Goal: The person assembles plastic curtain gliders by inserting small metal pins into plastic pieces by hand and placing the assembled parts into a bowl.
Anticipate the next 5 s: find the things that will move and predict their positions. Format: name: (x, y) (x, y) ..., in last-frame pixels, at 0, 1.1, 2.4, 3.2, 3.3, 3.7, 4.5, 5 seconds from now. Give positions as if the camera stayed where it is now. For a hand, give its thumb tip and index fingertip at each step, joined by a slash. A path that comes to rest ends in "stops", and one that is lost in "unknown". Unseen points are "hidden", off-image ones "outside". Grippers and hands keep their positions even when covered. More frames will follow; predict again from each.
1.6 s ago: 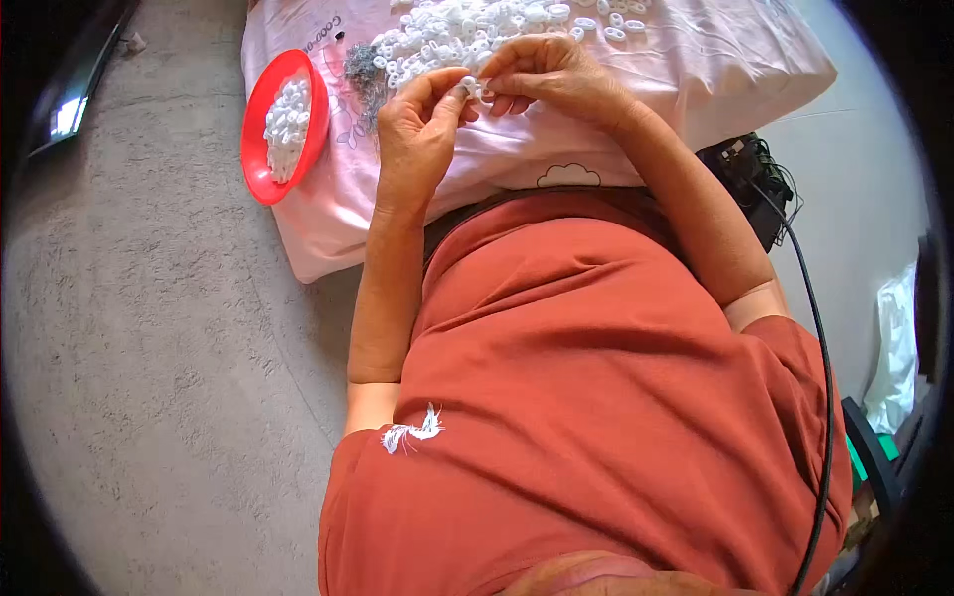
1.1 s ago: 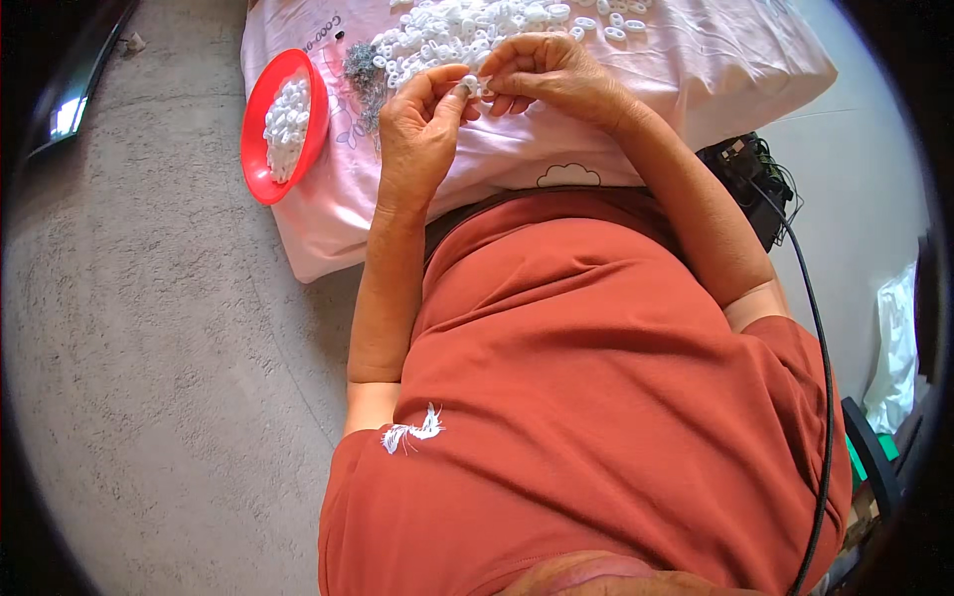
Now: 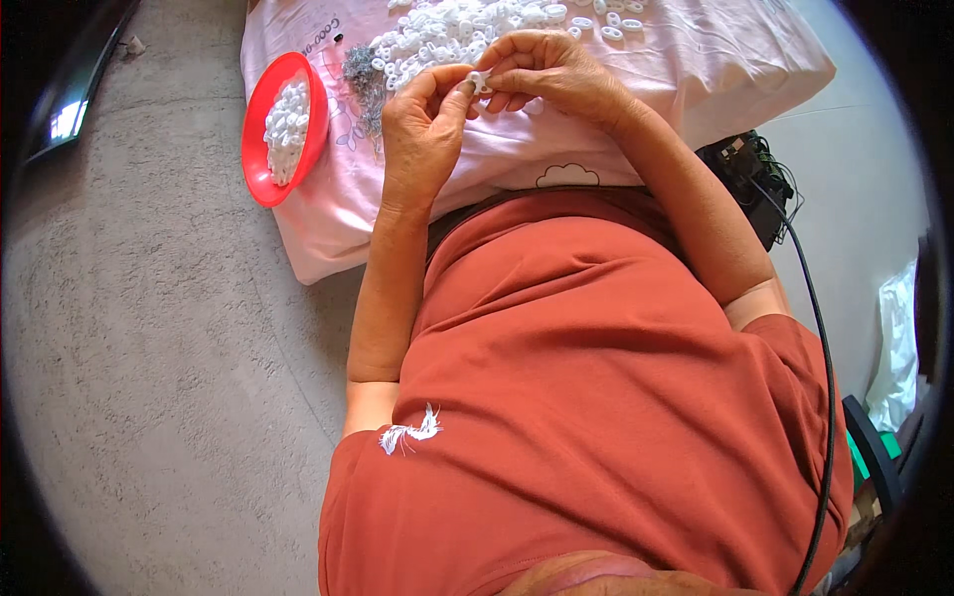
white oval plastic shell: (475, 82) (476, 70) (472, 64) (475, 65) (474, 66) (476, 63) (482, 62) (485, 59)
small white plastic insert: (484, 76) (482, 64) (479, 60) (481, 62) (480, 63) (482, 60) (486, 59) (489, 57)
left hand: (470, 83)/(476, 72) (476, 85)/(470, 61) (479, 78)/(466, 56) (484, 80)/(470, 58) (483, 80)/(470, 60) (484, 76)/(471, 56) (481, 71)/(478, 53) (485, 64)/(482, 47)
right hand: (492, 78)/(476, 69) (492, 67)/(476, 58) (492, 64)/(468, 50) (491, 66)/(471, 53) (492, 66)/(471, 55) (493, 64)/(470, 52) (494, 57)/(478, 52) (501, 56)/(485, 47)

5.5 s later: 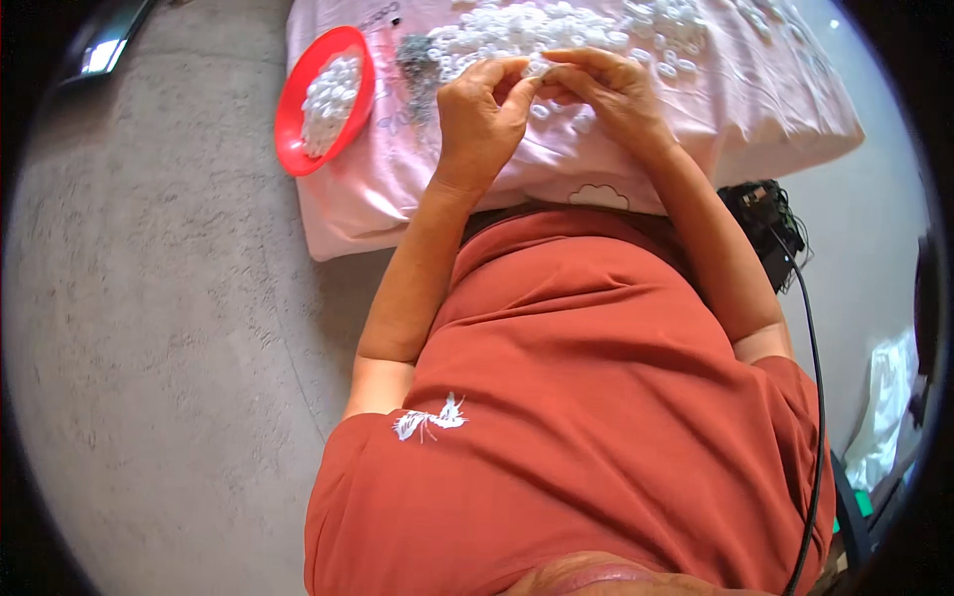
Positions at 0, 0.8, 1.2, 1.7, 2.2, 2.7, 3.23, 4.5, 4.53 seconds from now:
white oval plastic shell: (535, 69) hidden hidden (517, 95) (516, 90) hidden hidden hidden hidden
small white plastic insert: (543, 66) (556, 58) (555, 57) (535, 84) (573, 50) (589, 45) (598, 37) (534, 86) (534, 86)
left hand: (528, 77)/(522, 65) (447, 103)/(449, 96) (464, 108)/(461, 97) (518, 102)/(509, 90) (516, 92)/(513, 80) (536, 82)/(543, 73) (549, 69)/(549, 64) (517, 86)/(526, 95) (517, 85)/(526, 96)
right hand: (559, 69)/(541, 56) (566, 62)/(549, 49) (565, 60)/(551, 49) (543, 85)/(534, 73) (575, 52)/(567, 50) (599, 45)/(599, 42) (606, 42)/(600, 28) (535, 94)/(531, 80) (535, 92)/(531, 80)

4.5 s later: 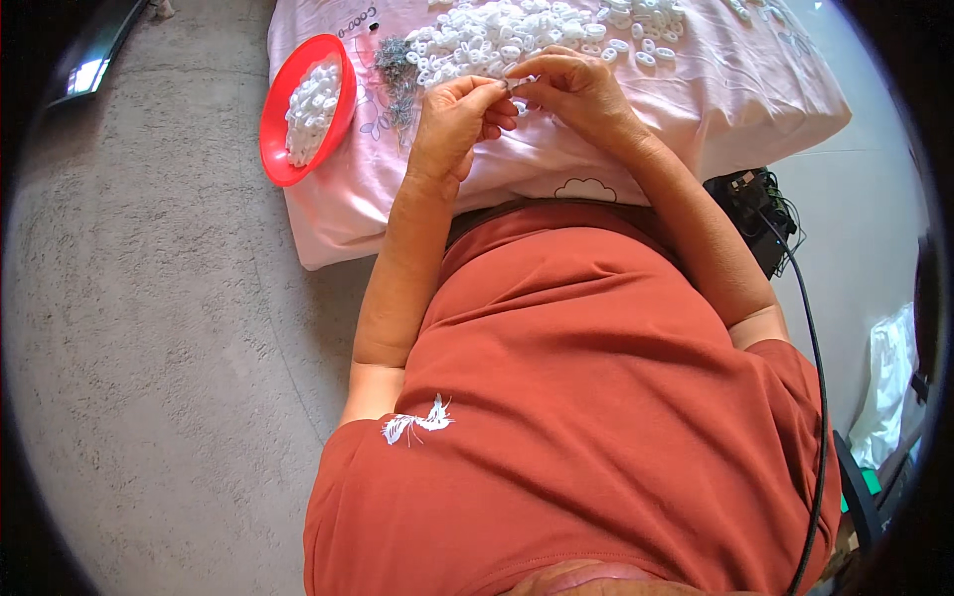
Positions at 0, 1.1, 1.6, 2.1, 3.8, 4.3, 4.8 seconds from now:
left hand: (498, 83)/(508, 93) (403, 129)/(405, 123) (409, 128)/(408, 124) (424, 116)/(421, 117) (502, 85)/(502, 84) stops

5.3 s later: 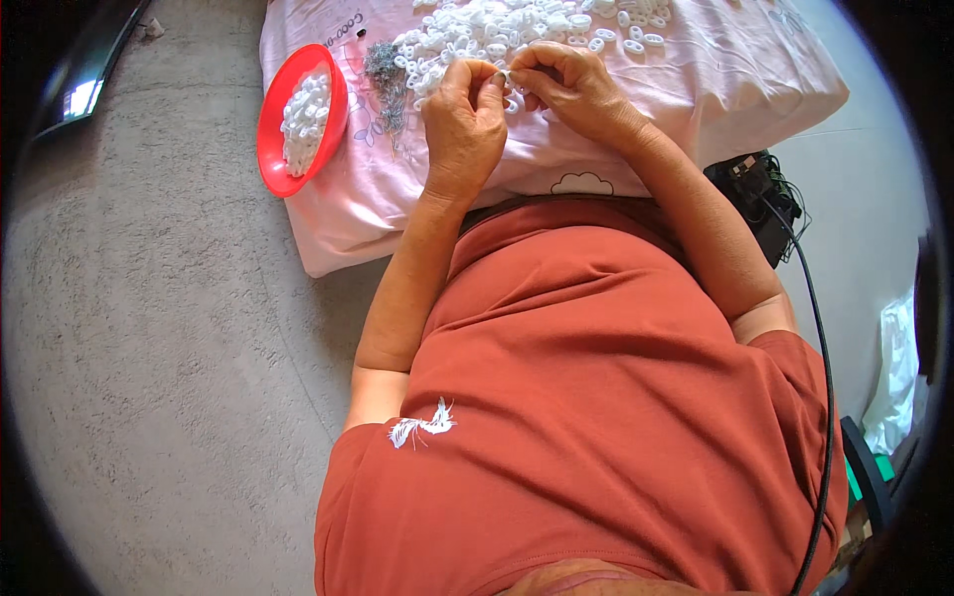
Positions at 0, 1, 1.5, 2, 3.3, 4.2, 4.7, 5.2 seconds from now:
white oval plastic shell: hidden (500, 71) (493, 86) (512, 86) stops
left hand: (499, 79)/(496, 79) (500, 71)/(502, 74) (487, 83)/(493, 84) (500, 88)/(506, 86) (501, 91)/(511, 103) stops
right hand: (510, 77)/(509, 79) (516, 66)/(505, 64) (521, 65)/(504, 54) (521, 70)/(502, 61) (524, 70)/(491, 62) (525, 77)/(493, 73) stops

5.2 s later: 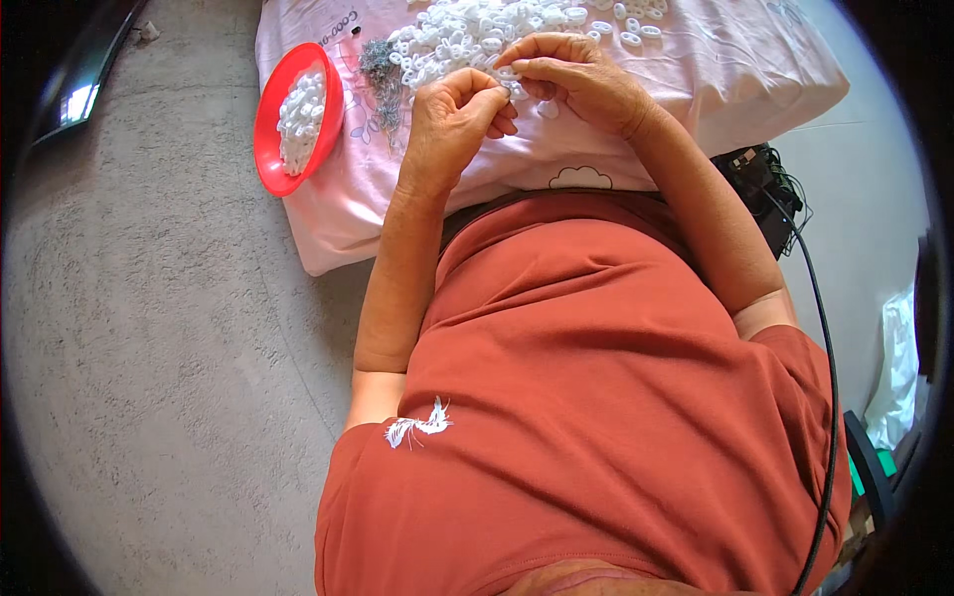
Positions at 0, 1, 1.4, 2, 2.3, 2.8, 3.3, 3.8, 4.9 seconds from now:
left hand: (500, 91)/(508, 101) (497, 89)/(505, 96) (496, 85)/(504, 94) (509, 99)/(490, 66) (514, 101)/(503, 72) (495, 105)/(492, 75) (490, 99)/(489, 72) (484, 97)/(483, 70) (478, 79)/(472, 60)

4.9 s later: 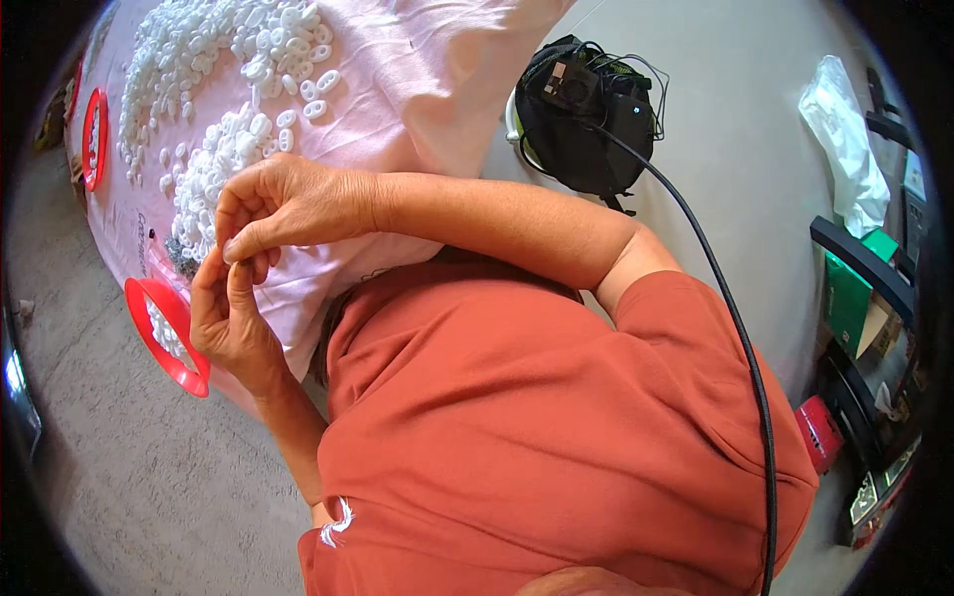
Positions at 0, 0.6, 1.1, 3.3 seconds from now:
left hand: (235, 263)/(221, 244) (231, 259)/(219, 237) (232, 252)/(223, 226) (245, 237)/(232, 218)
right hand: (228, 256)/(226, 254) (229, 256)/(225, 254) (231, 241)/(229, 239) (238, 225)/(232, 220)

